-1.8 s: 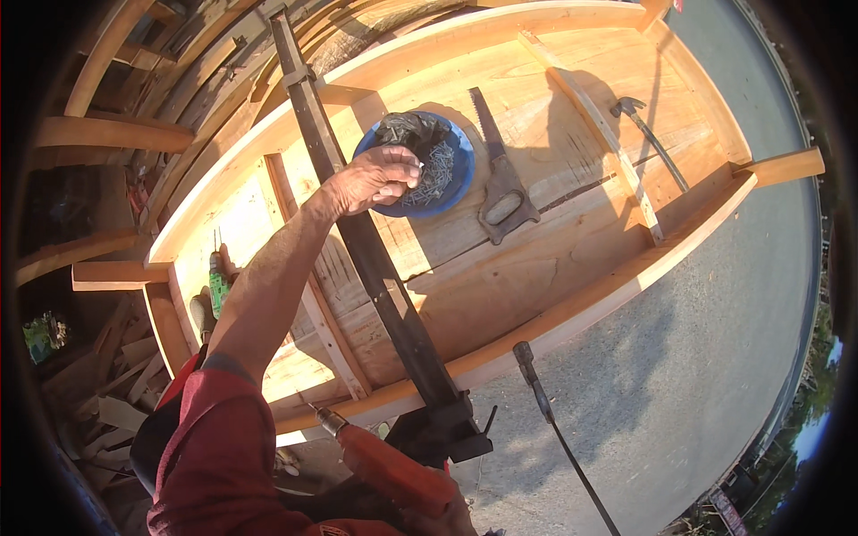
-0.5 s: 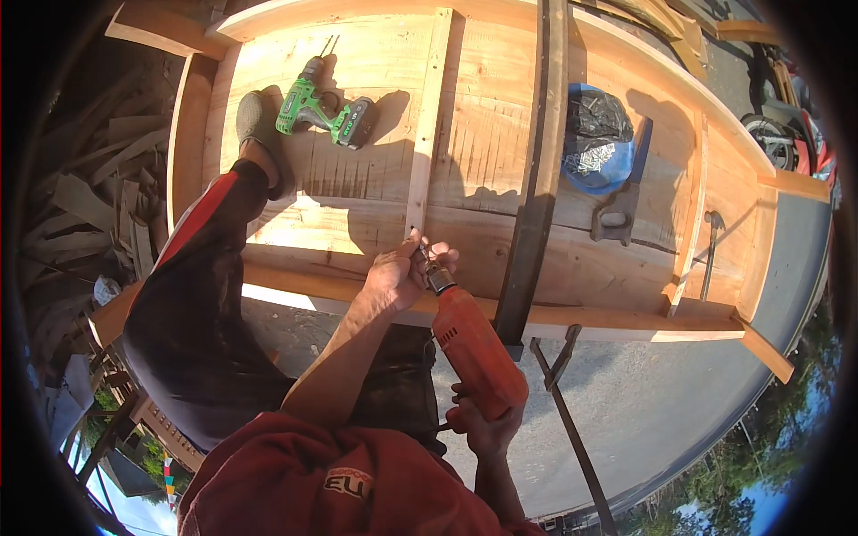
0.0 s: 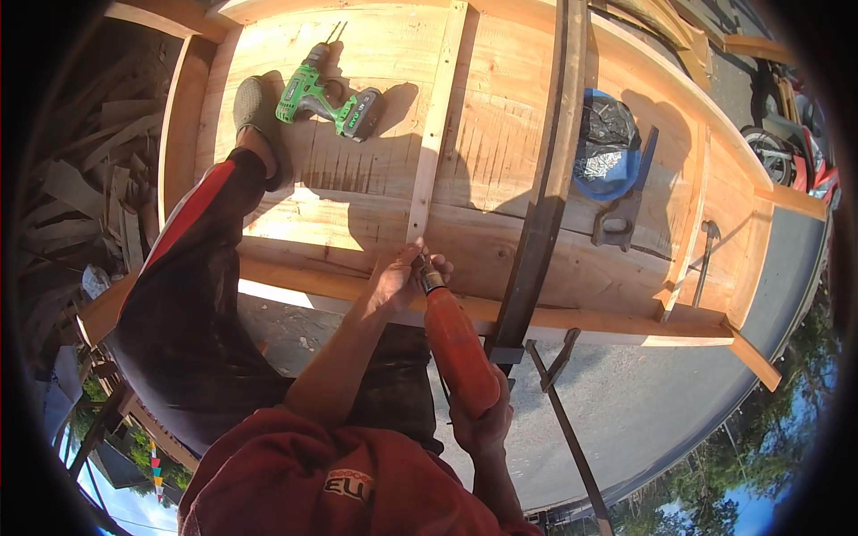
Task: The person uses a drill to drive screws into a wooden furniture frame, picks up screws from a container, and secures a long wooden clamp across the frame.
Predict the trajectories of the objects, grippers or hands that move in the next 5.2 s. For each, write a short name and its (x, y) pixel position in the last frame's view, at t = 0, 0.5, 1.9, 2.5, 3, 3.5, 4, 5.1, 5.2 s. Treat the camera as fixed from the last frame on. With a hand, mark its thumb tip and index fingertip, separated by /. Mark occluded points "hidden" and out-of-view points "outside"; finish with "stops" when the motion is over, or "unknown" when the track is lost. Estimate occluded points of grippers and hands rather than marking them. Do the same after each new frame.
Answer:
orange corded drill: (459, 346) (440, 310) (447, 277) (451, 266) (443, 269) (442, 263) (433, 284) (427, 266) (426, 268)
left hand: (417, 237)/(424, 252) (421, 232)/(431, 239) (434, 238)/(452, 245) (434, 234)/(452, 240) (424, 235)/(443, 236) (431, 226)/(445, 232) (450, 254)/(455, 256) (439, 232)/(448, 235) (439, 234)/(447, 237)
right hand: (461, 396)/(498, 365) (446, 362)/(472, 326) (440, 326)/(464, 267) (450, 305)/(464, 242) (452, 296)/(456, 235) (454, 299)/(457, 241) (442, 298)/(438, 246) (453, 281)/(441, 238) (452, 283)/(440, 240)

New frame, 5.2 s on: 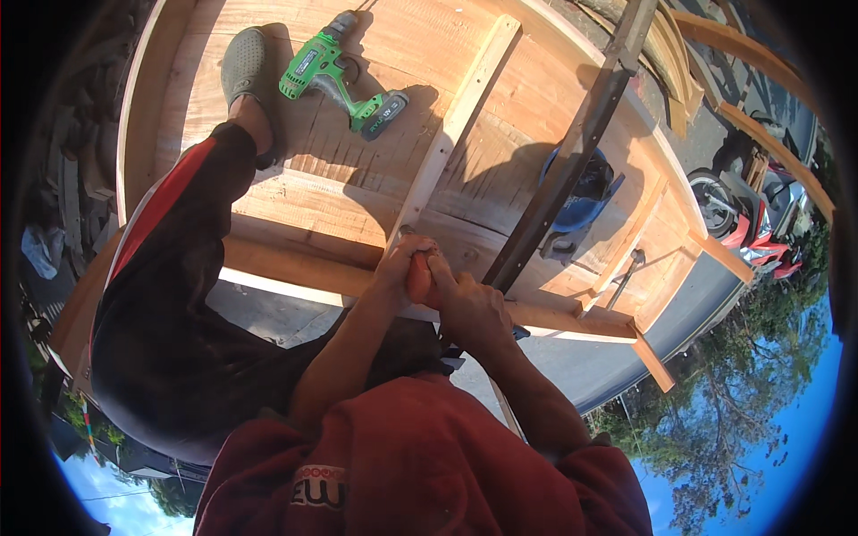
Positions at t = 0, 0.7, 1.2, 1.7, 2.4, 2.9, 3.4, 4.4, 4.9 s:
orange corded drill: (420, 279) (422, 288) (416, 356) (398, 353) (476, 344) (508, 324) (495, 309) (477, 233) (490, 197)
small silver screw: hidden hidden hidden hidden (554, 191) (499, 204) (476, 193) (440, 156) hidden
left hand: (430, 245)/(434, 247) (432, 245)/(442, 262) (557, 191)/(559, 193) (548, 193)/(547, 193) (558, 185)/(556, 181) (501, 194)/(502, 186) (473, 186)/(480, 180) (439, 155)/(448, 160) (514, 207)/(499, 169)
right hand: (447, 301)/(441, 264) (449, 329)/(459, 289) (411, 394)/(429, 358) (393, 393)/(412, 353) (450, 387)/(462, 359) (488, 370)/(500, 340) (476, 350)/(502, 326) (474, 280)/(507, 242) (493, 252)/(513, 208)

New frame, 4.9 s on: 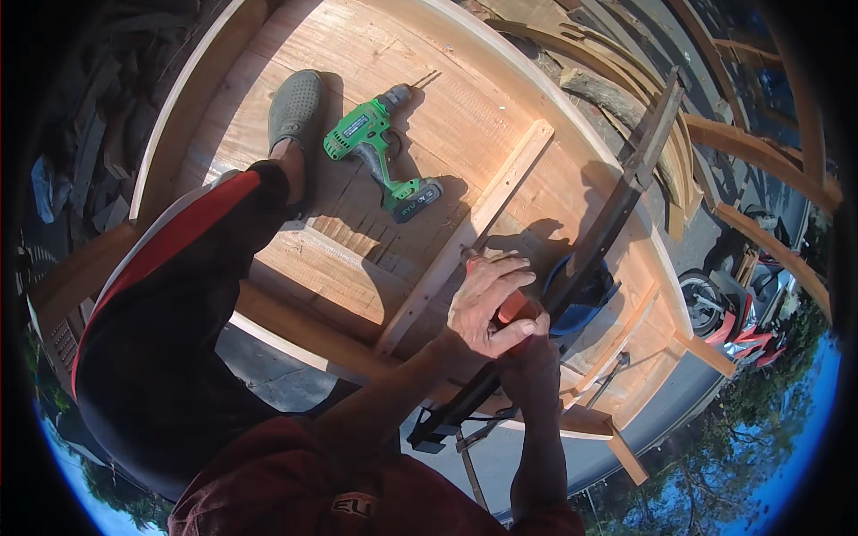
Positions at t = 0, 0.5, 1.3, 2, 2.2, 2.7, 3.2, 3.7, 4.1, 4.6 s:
orange corded drill: (504, 300) (499, 289) (490, 283) (492, 279) (494, 282) (494, 280) (493, 278) (493, 280) (493, 278) (504, 274)
left hand: (527, 313)/(518, 276) (545, 323)/(534, 307) (529, 312)/(522, 284) (537, 300)/(519, 270) (539, 306)/(521, 273) (535, 306)/(516, 271) (533, 305)/(514, 270) (530, 306)/(511, 268) (527, 297)/(509, 262) (504, 274)/(492, 240)
right hand: (497, 351)/(522, 312) (509, 345)/(536, 306) (507, 330)/(522, 280) (520, 319)/(521, 284) (523, 320)/(522, 277) (522, 323)/(519, 273) (517, 313)/(518, 275) (520, 316)/(517, 278) (516, 311)/(516, 285) (522, 304)/(517, 266)

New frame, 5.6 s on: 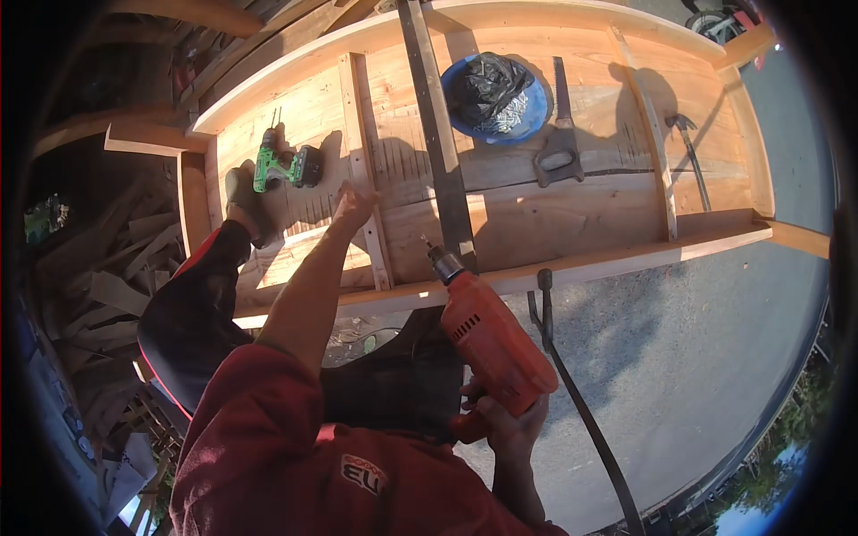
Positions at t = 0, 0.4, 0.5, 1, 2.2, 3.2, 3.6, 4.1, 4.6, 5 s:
orange corded drill: (493, 342) (540, 345) (548, 337) (547, 287) (528, 135) (411, 128) (410, 126) (404, 127) (350, 112) (353, 108)
small silver screw: hidden hidden hidden hidden (490, 79) (364, 110) (364, 114) (365, 118) (357, 109) (364, 116)
left hand: (377, 193)/(351, 178) (424, 67)/(435, 47) (465, 115)/(482, 104) (489, 125)/(500, 117) (481, 84)/(483, 91) (353, 109)/(363, 106) (357, 115)/(364, 111) (360, 118)/(366, 117) (356, 111)/(362, 108) (363, 118)/(368, 115)
right hand: (486, 400)/(505, 358) (526, 401)/(558, 363) (533, 396)/(562, 359) (529, 342)/(541, 314) (497, 182)/(528, 170) (403, 159)/(444, 127) (403, 160)/(443, 127) (400, 157)/(436, 124) (360, 136)/(368, 94) (362, 133)/(368, 88)

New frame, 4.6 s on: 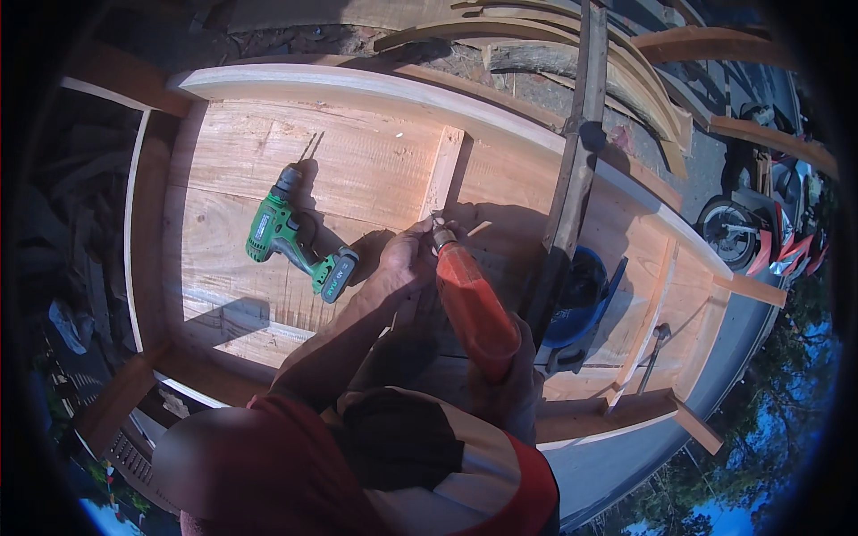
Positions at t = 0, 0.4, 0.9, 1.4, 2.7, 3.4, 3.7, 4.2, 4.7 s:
orange corded drill: (476, 308) (483, 308) (483, 280) (488, 238) (482, 244) stops
left hand: (434, 220)/(443, 223) (431, 225)/(441, 229) (438, 227)/(448, 232) (544, 258)/(523, 227) (503, 241)/(496, 208) (491, 234)/(487, 202) stops
right hand: (480, 360)/(516, 315) (487, 363)/(523, 313) (499, 333)/(530, 274) (518, 288)/(542, 233) (496, 274)/(505, 224) (494, 269)/(498, 218) stops

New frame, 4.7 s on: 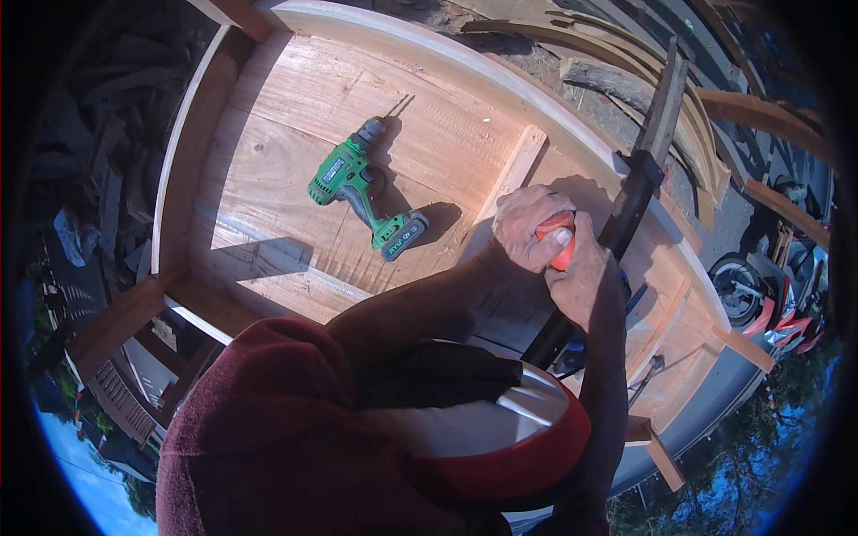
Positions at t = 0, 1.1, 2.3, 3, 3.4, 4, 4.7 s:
orange corded drill: (554, 239) (506, 282) (388, 347) outside outside (181, 465) (115, 423)
blue bowl of screws with black bag: (571, 351) (571, 351) (605, 383) outside outside (259, 531) (154, 408)
left hand: (568, 233)/(569, 204) (499, 311)/(520, 254) (360, 386)/(341, 339) outside (213, 527)/(180, 528) (197, 477)/(184, 468) (123, 430)/(124, 422)
right hand: (556, 264)/(575, 220) (591, 352)/(598, 354) (591, 348)/(590, 344) (594, 491)/(605, 475) (496, 531)/(510, 512) (336, 512)/(341, 503) (198, 401)/(196, 393)

